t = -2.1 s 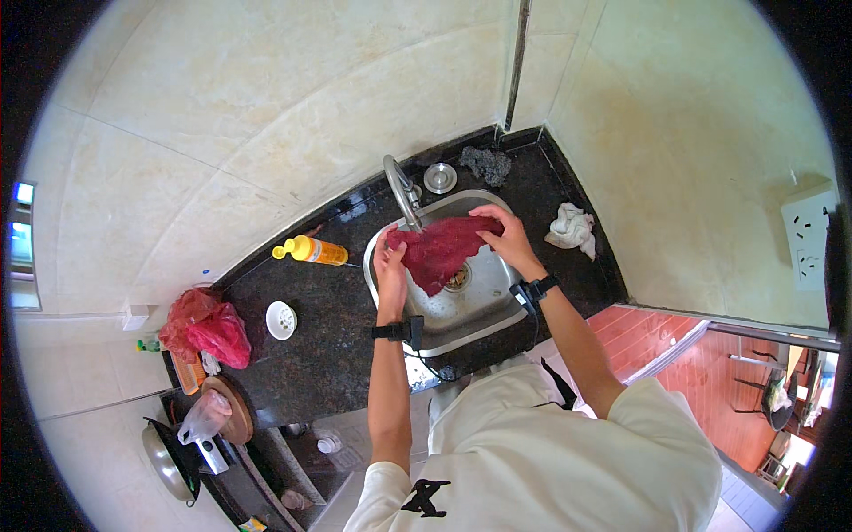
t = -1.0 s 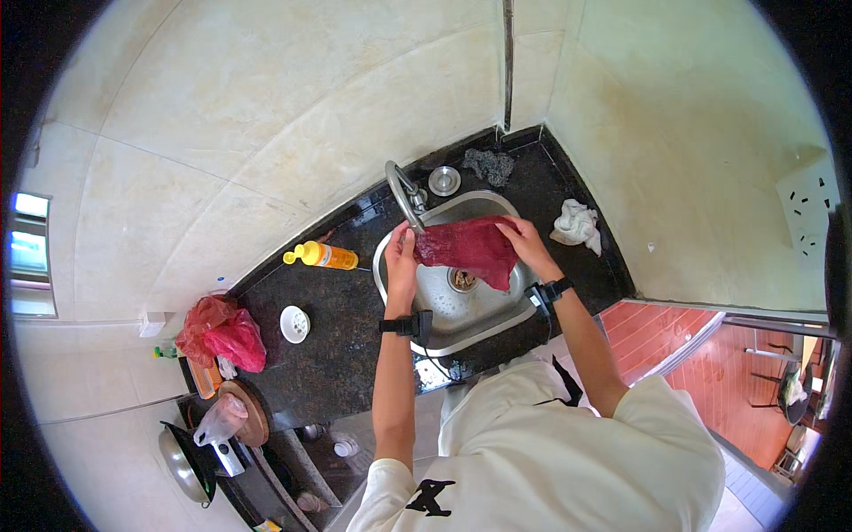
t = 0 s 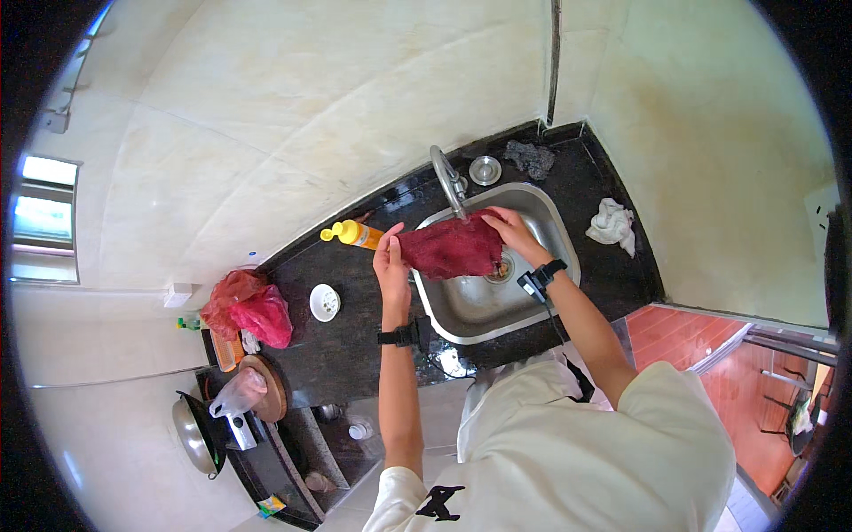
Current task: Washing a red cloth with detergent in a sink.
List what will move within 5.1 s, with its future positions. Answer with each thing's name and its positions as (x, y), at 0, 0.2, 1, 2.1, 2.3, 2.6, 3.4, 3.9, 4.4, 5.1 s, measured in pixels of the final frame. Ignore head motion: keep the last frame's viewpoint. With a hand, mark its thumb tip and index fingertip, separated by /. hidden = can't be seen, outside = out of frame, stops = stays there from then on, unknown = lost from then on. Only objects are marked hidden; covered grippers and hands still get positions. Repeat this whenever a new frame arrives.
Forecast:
red cloth: (451, 247) (442, 247) (459, 235) (492, 219) (492, 221) (476, 230) (441, 247) (440, 245) (436, 247) (472, 253)
left hand: (392, 237)/(401, 225) (381, 244)/(390, 230) (395, 234)/(403, 220) (431, 217)/(440, 207) (433, 217)/(443, 206) (421, 225)/(430, 215) (378, 244)/(385, 231) (376, 242)/(383, 229) (371, 244)/(379, 230) (434, 234)/(450, 226)
right hand: (483, 216)/(480, 212) (472, 216)/(465, 214) (488, 203)/(477, 202) (521, 189)/(511, 188) (524, 190)/(513, 189) (511, 197)/(501, 196) (472, 213)/(464, 213) (470, 213)/(461, 211) (466, 215)/(457, 215) (457, 223)/(451, 235)

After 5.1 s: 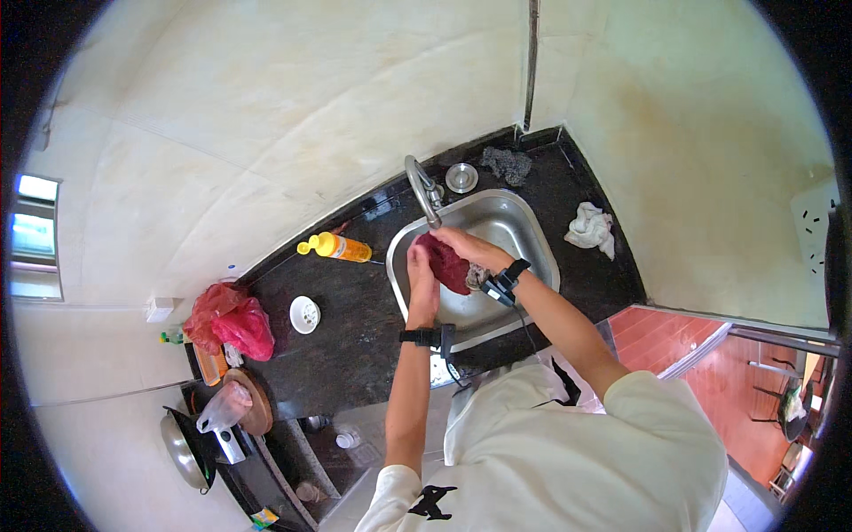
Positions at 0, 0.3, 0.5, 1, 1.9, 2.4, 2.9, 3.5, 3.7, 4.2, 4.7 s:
red cloth: (446, 263) (448, 258) (445, 260) (438, 268) (453, 255) (444, 243) (424, 253) (437, 244) (436, 247) (452, 245) (457, 251)
left hand: (408, 246)/(424, 236) (433, 239)/(442, 237) (415, 240)/(431, 240) (395, 256)/(412, 255) (454, 268)/(441, 267) (449, 260)/(440, 255) (413, 258)/(409, 237) (408, 241)/(420, 220) (409, 245)/(428, 226) (428, 236)/(444, 233) (432, 242)/(451, 244)
right hand: (430, 234)/(425, 246) (465, 225)/(459, 233) (481, 263)/(466, 276) (482, 216)/(466, 227) (462, 213)/(461, 229) (445, 209)/(438, 217) (442, 215)/(432, 207) (450, 220)/(435, 216) (446, 225)/(434, 215) (457, 219)/(453, 239) (463, 230)/(457, 244)

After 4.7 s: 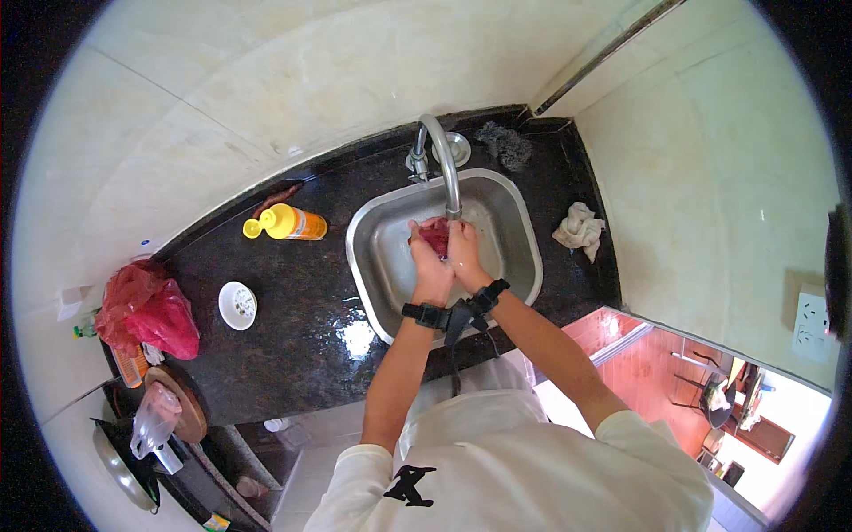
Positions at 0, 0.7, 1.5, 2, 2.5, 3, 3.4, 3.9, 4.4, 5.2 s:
red cloth: (435, 235) (443, 240) (451, 226) (446, 236) (456, 231) (437, 233) (440, 238) (436, 242) (441, 259) (510, 266)
left hand: (407, 222)/(430, 227) (457, 254)/(449, 220) (456, 239)/(439, 204) (466, 265)/(433, 208) (460, 250)/(437, 201) (466, 250)/(466, 233) (461, 243)/(445, 227) (461, 253)/(460, 240) (453, 270)/(450, 277) (434, 261)/(440, 226)
right hand: (444, 211)/(431, 225) (452, 215)/(443, 204) (461, 210)/(448, 209) (439, 212)/(442, 223) (453, 196)/(441, 215) (433, 231)/(441, 226) (439, 213)/(442, 220) (424, 230)/(440, 236) (439, 237)/(445, 246) (509, 269)/(511, 245)

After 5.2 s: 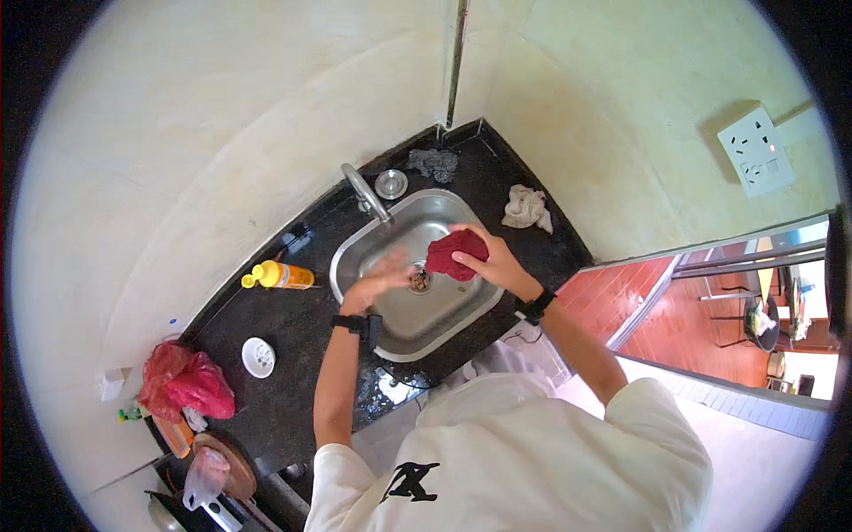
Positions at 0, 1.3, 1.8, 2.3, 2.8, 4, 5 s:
red cloth: (455, 254) (424, 284) (427, 289) (416, 280) (425, 281) (433, 285) (501, 278)
left hand: (405, 274)/(405, 246) (423, 285)/(411, 283) (414, 288)/(407, 286) (406, 284)/(399, 284) (419, 281)/(415, 277) (431, 302)/(430, 282) (471, 283)/(477, 271)
right hand: (454, 257)/(452, 238) (438, 291)/(443, 287) (425, 308)/(428, 306) (407, 301)/(419, 296) (418, 302)/(427, 303) (437, 304)/(426, 274) (519, 284)/(527, 253)

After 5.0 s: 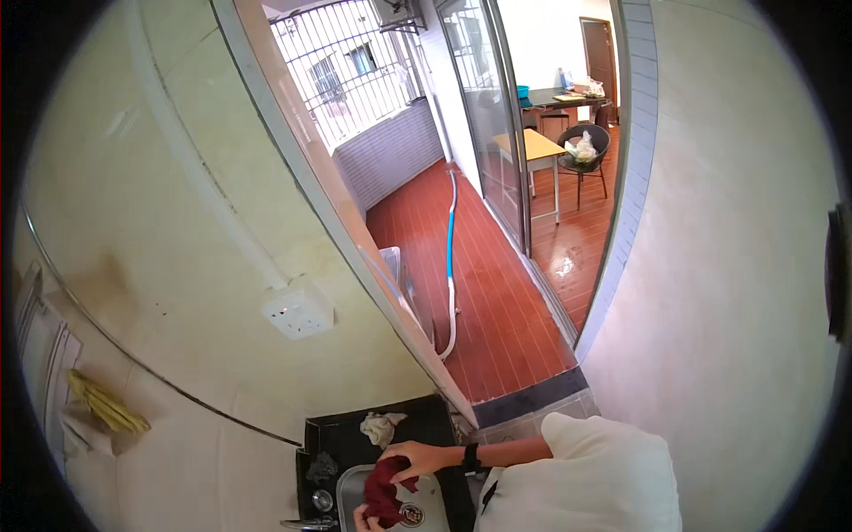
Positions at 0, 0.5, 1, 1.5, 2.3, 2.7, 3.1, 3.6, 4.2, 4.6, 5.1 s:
red cloth: (383, 489) (399, 483) (381, 496) (384, 501) (376, 518) outside outside outside outside outside hidden
left hand: (370, 510)/(369, 501) (382, 509)/(373, 503) (387, 506)/(372, 500) (384, 511)/(367, 506) (390, 521)/(364, 519) outside outside outside outside outside unknown
right hand: (394, 480)/(381, 462) (390, 474)/(375, 470) (375, 491)/(367, 487) (371, 495)/(367, 490) (352, 510)/(350, 509) (350, 518)/(348, 520) (289, 395)/(206, 348) (233, 475)/(133, 392) (355, 359)/(298, 305) (313, 405)/(255, 344) (321, 482)/(319, 456)

